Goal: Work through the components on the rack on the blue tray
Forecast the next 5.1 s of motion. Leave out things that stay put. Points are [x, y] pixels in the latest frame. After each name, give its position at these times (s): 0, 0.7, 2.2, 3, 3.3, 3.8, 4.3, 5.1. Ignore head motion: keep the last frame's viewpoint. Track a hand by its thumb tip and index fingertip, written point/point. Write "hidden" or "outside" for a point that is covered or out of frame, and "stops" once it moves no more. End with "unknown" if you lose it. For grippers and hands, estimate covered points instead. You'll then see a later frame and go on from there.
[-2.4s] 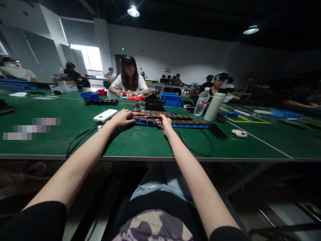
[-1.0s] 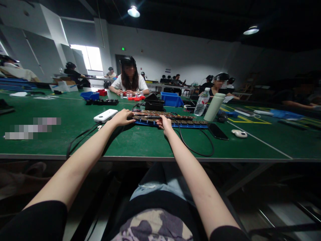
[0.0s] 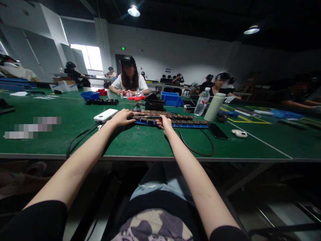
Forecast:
soldering iron with black cord: [160, 118] [160, 118] [163, 116] [167, 117] stops
left hand: [135, 120]/[134, 117] [135, 120]/[134, 117] [135, 120]/[133, 116] [141, 120]/[139, 116] stops
right hand: [160, 116]/[158, 118] [160, 116]/[159, 117] [165, 114]/[164, 115] [169, 114]/[167, 116] [168, 114]/[167, 115] stops

